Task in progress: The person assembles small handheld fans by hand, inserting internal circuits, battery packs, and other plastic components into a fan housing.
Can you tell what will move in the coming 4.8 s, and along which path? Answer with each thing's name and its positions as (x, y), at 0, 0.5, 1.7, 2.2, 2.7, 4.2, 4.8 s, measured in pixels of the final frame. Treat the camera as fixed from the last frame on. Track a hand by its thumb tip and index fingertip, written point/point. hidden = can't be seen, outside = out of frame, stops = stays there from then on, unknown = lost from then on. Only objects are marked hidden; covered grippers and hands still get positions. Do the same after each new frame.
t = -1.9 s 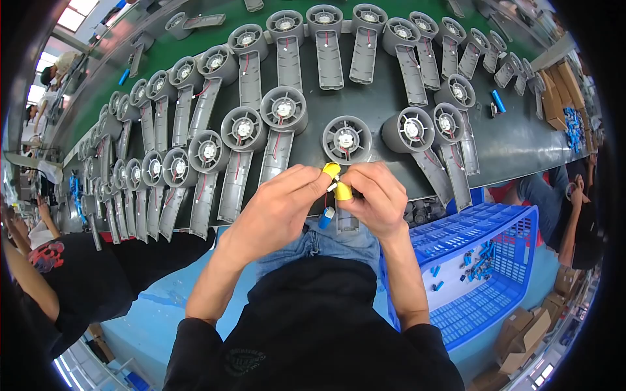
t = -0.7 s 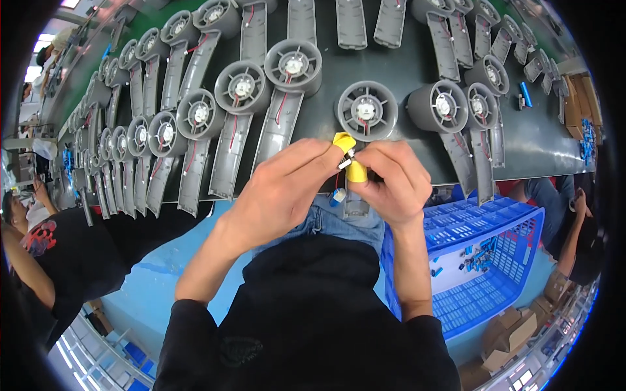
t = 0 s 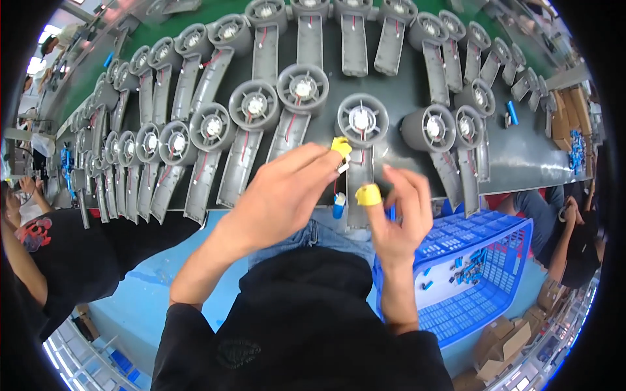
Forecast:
gray fan housing: (361, 145) outside (159, 16) stops
blue battery with circuit board: (339, 195) (364, 25) (189, 7) stops
gray fan housing: hidden outside (176, 70) (370, 152) stops
blue battery with circuit board: (511, 113) (511, 113) (511, 113) (511, 115) (505, 149) (354, 168) (355, 170)
left hand: (330, 180)/(342, 159) outside (171, 55)/(153, 4) (380, 154)/(383, 112) (438, 176)/(460, 141) (342, 178)/(343, 155) (342, 181)/(346, 165)
right hand: (369, 190)/(381, 168) (418, 13)/(415, 8) (528, 122)/(526, 118) (504, 129)/(508, 119) (500, 171)/(513, 148) (365, 178)/(369, 162) (364, 177)/(371, 163)

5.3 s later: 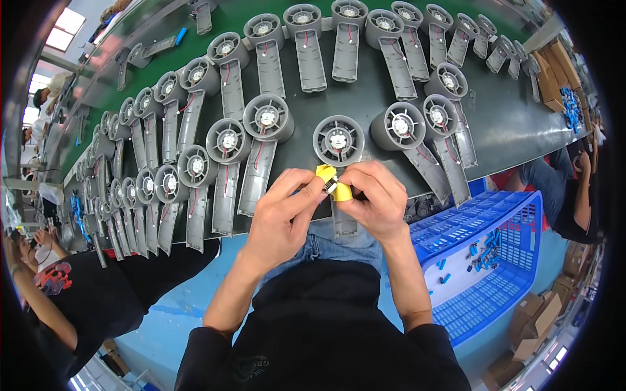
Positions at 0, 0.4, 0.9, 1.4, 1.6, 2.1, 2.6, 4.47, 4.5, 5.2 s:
gray fan housing: (340, 161) (340, 161) (340, 161) (340, 161) (348, 153) outside (146, 16) stops
blue battery with circuit board: (330, 186) (329, 189) (332, 192) (325, 179) (319, 173) (205, 18) hidden (149, 51) stops
gray fan housing: (122, 66) (122, 66) (122, 66) (122, 66) (122, 66) (122, 66) (85, 84) outside outside (499, 65)
gray fan housing: (202, 16) (202, 16) (202, 16) (202, 16) (202, 16) (202, 16) (202, 16) outside outside (522, 104)
left hand: (320, 195)/(324, 182) (317, 198)/(324, 185) (317, 200)/(328, 185) (314, 190)/(316, 175) (310, 176)/(318, 155) (193, 4)/(205, 2) (106, 84)/(103, 87) outside outside (491, 117)/(466, 92)
right hand: (337, 194)/(345, 177) (338, 189)/(346, 180) (338, 196)/(348, 180) (352, 205)/(358, 180) (365, 201)/(366, 176) outside/(235, 2) (164, 30)/(166, 23) outside outside (499, 120)/(497, 118)

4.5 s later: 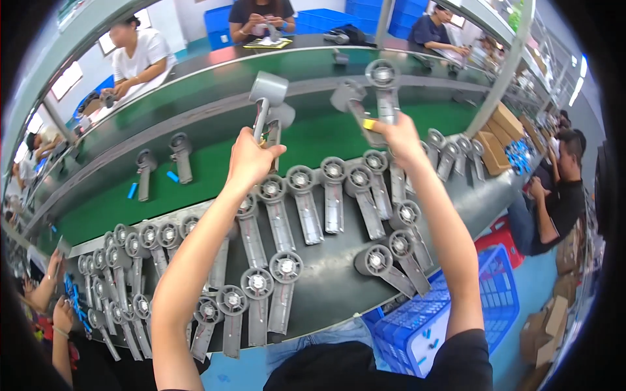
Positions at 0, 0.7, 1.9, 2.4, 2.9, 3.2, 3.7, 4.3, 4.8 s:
gray fan housing: (266, 100) (442, 180) (453, 211) stops
gray fan housing: (384, 89) (468, 197) (469, 205) stops
gray fan housing: hidden (428, 193) (437, 220) stops
gray fan housing: (283, 287) (283, 287) (330, 287) stops
bunch of blue batteries with circuit boards: hidden hidden (410, 325) (433, 324) (464, 320) (513, 221) (482, 204) stops
left hand: (283, 149)/(261, 141) (445, 222)/(424, 210) (316, 307)/(288, 284) (320, 350)/(317, 341) (304, 325)/(300, 318) (287, 314)/(285, 307) (289, 314)/(284, 311) (274, 314)/(266, 311) (267, 349)/(260, 346)
right hand: (371, 126)/(374, 120) (453, 218)/(452, 215) (423, 328)/(433, 338) (387, 321)/(401, 317) (462, 314)/(467, 308) (509, 209)/(510, 205) (514, 235)/(513, 231) (469, 301)/(474, 318) (468, 301)/(473, 313)

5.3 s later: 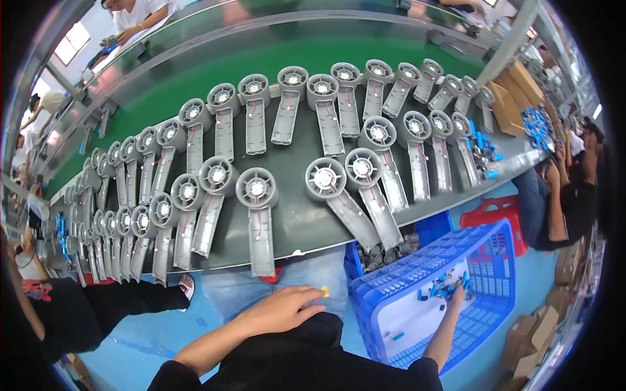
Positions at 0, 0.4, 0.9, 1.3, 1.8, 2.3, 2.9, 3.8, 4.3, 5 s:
gray fan housing: (441, 145) (441, 145) (441, 145) (441, 145) (441, 145) (441, 145) (441, 145) (494, 236) hidden hidden
gray fan housing: (338, 197) (338, 197) (342, 257) (378, 250) hidden hidden hidden hidden hidden hidden
gray fan housing: (373, 194) (373, 194) (378, 207) (389, 239) hidden hidden hidden hidden hidden hidden
gray fan housing: (385, 156) (385, 156) (385, 156) (385, 156) (385, 156) (385, 156) (385, 156) (459, 236) hidden hidden
gray fan housing: (417, 149) (417, 149) (417, 149) (417, 149) (417, 149) (417, 149) (417, 149) (471, 229) hidden hidden
bunch of blue batteries with circuit boards: (447, 287) (504, 301) (457, 313) (443, 319) (437, 324) (454, 231) (322, 190) stops
left hand: (323, 312)/(324, 297) (371, 206)/(348, 156) (376, 201)/(348, 160) (387, 237)/(380, 250) (382, 251)/(371, 252) (342, 320)/(344, 306) (369, 148)/(364, 119) (444, 228)/(452, 189) (368, 251)/(367, 241) (377, 258)/(376, 254)
right hand: (458, 281)/(456, 281) (510, 284)/(513, 269) (468, 304)/(474, 288) (445, 322)/(453, 311) (442, 334)/(449, 324) (442, 259)/(452, 183) (424, 167)/(439, 145) (477, 262)/(476, 253) (410, 251)/(409, 250) (415, 233)/(413, 221)

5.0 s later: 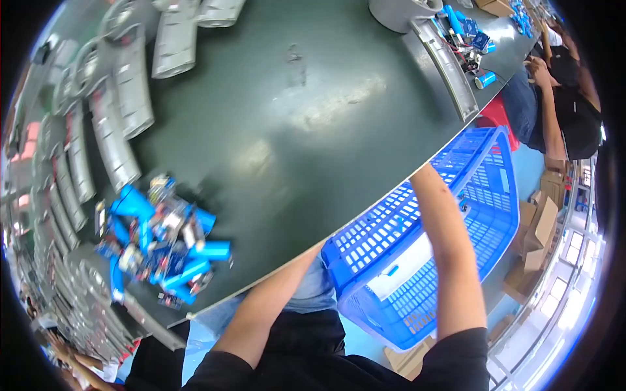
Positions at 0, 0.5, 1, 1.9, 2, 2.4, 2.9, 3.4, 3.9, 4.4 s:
blue battery with circuit board: hidden hidden (153, 227) (124, 337) (122, 354) (130, 344) (146, 300) (142, 297) (150, 293) (148, 293)
left hand: (341, 200)/(339, 193) (251, 341)/(250, 324) (145, 272)/(92, 252) (129, 329)/(96, 317) (131, 347)/(96, 343) (124, 337)/(109, 328) (153, 302)/(144, 298) (146, 293)/(141, 292) (151, 290)/(142, 290) (149, 293)/(145, 286)
right hand: (381, 159)/(374, 143) (283, 315)/(267, 293) (137, 219)/(135, 184) (113, 357)/(92, 303) (111, 362)/(97, 323) (167, 302)/(150, 293) (160, 263)/(159, 250) (164, 270)/(170, 264) (165, 302)/(185, 308) (164, 289)/(138, 283)

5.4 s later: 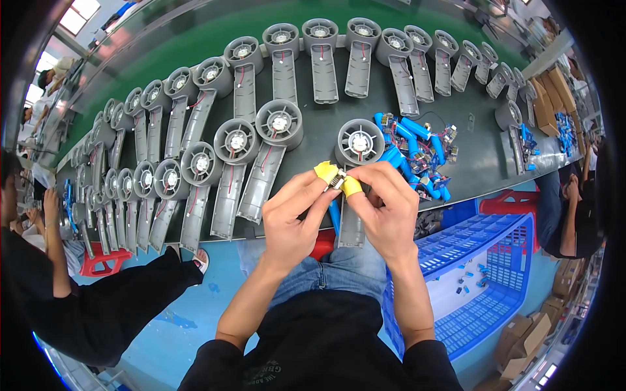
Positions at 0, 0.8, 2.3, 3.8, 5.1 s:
gray fan housing: (358, 161) (358, 161) (358, 161) (206, 12) (188, 23)
gray fan housing: hidden hidden hidden outside (356, 168)
left hand: (331, 192)/(331, 173) (327, 193)/(332, 175) (323, 184)/(330, 167) (198, 14)/(199, 15) (351, 170)/(325, 128)
right hand: (354, 189)/(352, 173) (351, 191)/(356, 174) (371, 207)/(376, 187) outside (499, 138)/(495, 131)

